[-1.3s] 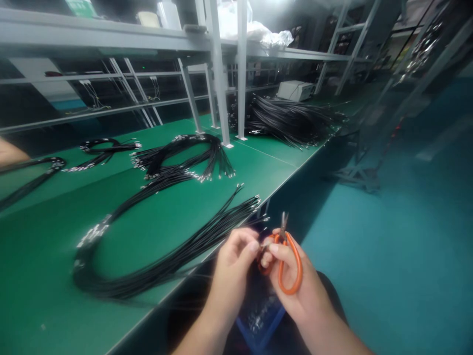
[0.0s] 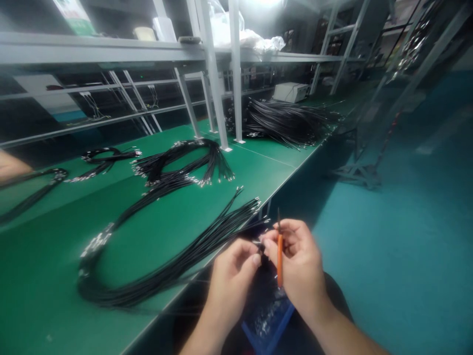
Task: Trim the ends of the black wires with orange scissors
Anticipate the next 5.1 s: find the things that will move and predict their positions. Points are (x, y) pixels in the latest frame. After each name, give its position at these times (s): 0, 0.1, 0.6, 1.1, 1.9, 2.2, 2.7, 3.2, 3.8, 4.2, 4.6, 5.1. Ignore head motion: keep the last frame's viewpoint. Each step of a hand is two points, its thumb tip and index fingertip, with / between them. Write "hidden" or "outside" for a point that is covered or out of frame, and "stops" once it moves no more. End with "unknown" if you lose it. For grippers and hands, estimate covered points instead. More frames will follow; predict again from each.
orange-handled scissors: (280, 252) (281, 255) (285, 253) (288, 254) (290, 260) (277, 264) hidden hidden (291, 286) (283, 286) (283, 280) (284, 282)
black wire: (259, 246) (259, 245) (259, 245) (256, 245) (255, 244) (254, 249) (254, 247) (253, 246) (251, 239) (256, 244) stops
left hand: (261, 254)/(259, 260) (258, 253)/(257, 260) (261, 256)/(257, 263) (258, 254)/(255, 262) (257, 255)/(252, 262) (256, 260)/(252, 264) (251, 263)/(258, 248) (257, 258)/(260, 254) (251, 246)/(252, 245) (257, 251)/(259, 253) stops
right hand: (265, 238)/(275, 228) (269, 239)/(279, 229) (267, 236)/(277, 227) (270, 234)/(283, 225) (268, 244)/(278, 232) (262, 251)/(266, 243) unknown

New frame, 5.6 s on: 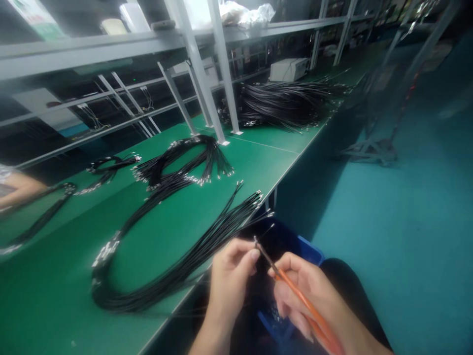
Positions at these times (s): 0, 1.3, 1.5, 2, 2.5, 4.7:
orange-handled scissors: (294, 290) (289, 268) (288, 288) (300, 278) (312, 296) (269, 293)
black wire: (256, 245) (268, 255) (257, 248) (256, 254) (255, 252) (247, 277)
left hand: (260, 250)/(260, 251) (265, 259)/(267, 264) (258, 255)/(259, 258) (256, 259)/(257, 266) (257, 254)/(258, 257) (242, 275)/(249, 270)
right hand: (269, 275)/(272, 278) (272, 253)/(279, 242) (269, 278)/(273, 259) (276, 284)/(270, 272) (279, 299)/(282, 281) (257, 298)/(254, 296)

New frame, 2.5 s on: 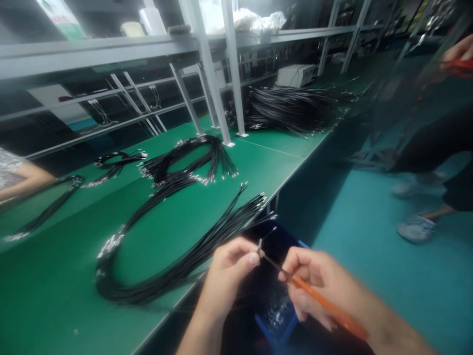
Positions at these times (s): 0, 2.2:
orange-handled scissors: (314, 296) (272, 291)
black wire: (259, 250) (250, 275)
left hand: (261, 253)/(262, 256) (246, 273)/(252, 268)
right hand: (282, 297)/(285, 280) (261, 295)/(256, 294)

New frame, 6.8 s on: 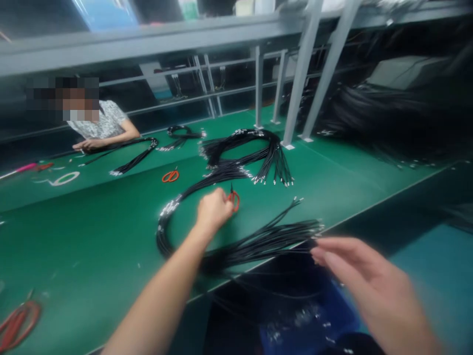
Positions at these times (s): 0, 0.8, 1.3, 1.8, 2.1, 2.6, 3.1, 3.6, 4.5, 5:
orange-handled scissors: (233, 199) hidden outside (393, 299) (379, 347) outside outside outside outside outside
black wire: hidden hidden hidden hidden (270, 286) (261, 307) (250, 313) (254, 306) (252, 301) (252, 300)
left hand: (230, 204)/(230, 206) (285, 321)/(285, 325) (308, 319)/(309, 310) unknown

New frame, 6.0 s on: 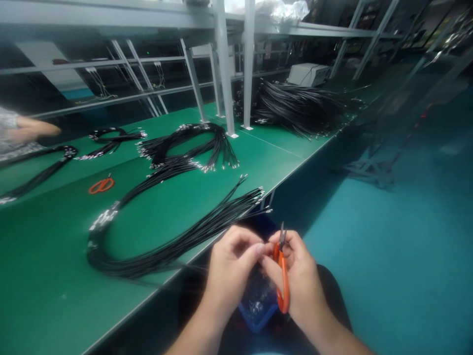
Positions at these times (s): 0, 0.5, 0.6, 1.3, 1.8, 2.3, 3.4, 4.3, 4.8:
orange-handled scissors: (282, 268) (285, 270) (285, 270) (286, 266) (290, 260) (294, 250) (296, 251) (284, 263) (286, 263)
left hand: (263, 245)/(262, 251) (262, 242)/(262, 248) (265, 244)/(262, 249) (261, 244)/(259, 249) (257, 247)/(256, 245) (269, 258)/(264, 265) (264, 254)/(258, 263) (262, 255)/(265, 251) (255, 244)/(254, 245)
right hand: (254, 256)/(272, 245) (256, 256)/(272, 247) (255, 258)/(272, 247) (256, 253)/(273, 243) (263, 246)/(278, 238) (270, 239)/(284, 227) (271, 240)/(284, 232) (270, 247)/(278, 240) (269, 255)/(277, 237)

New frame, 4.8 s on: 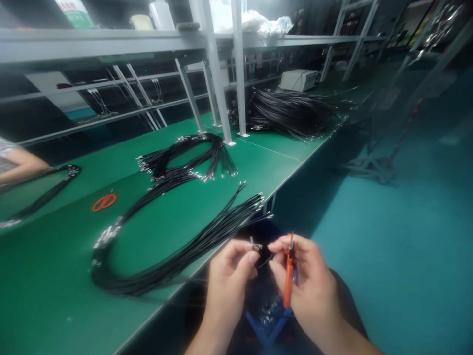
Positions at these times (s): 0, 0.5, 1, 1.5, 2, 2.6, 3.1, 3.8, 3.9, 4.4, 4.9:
orange-handled scissors: (289, 270) (290, 295) (288, 296) (289, 295) (295, 298) (293, 296) (292, 295) (289, 256) (290, 257) (304, 278) (300, 273)
black wire: (191, 279) (189, 279) (191, 279) (194, 278) (195, 275) (196, 275) (198, 275) (203, 276) (204, 276) (193, 275) (194, 274)
left hand: (257, 252)/(256, 253) (253, 254)/(256, 253) (256, 255)/(259, 255) (257, 255)/(259, 256) (258, 251)/(259, 252) (257, 254)/(260, 253) (259, 254)/(262, 256) (268, 256)/(270, 261) (268, 255)/(269, 260) (260, 251)/(260, 251) (261, 252)/(261, 253)
right hand: (272, 262)/(278, 244) (259, 293)/(262, 273) (256, 283)/(259, 272) (256, 279)/(260, 274) (267, 292)/(267, 280) (262, 287)/(263, 278) (262, 282)/(266, 278) (266, 244)/(277, 232) (269, 245)/(277, 233) (287, 285)/(269, 276) (284, 272)/(269, 270)

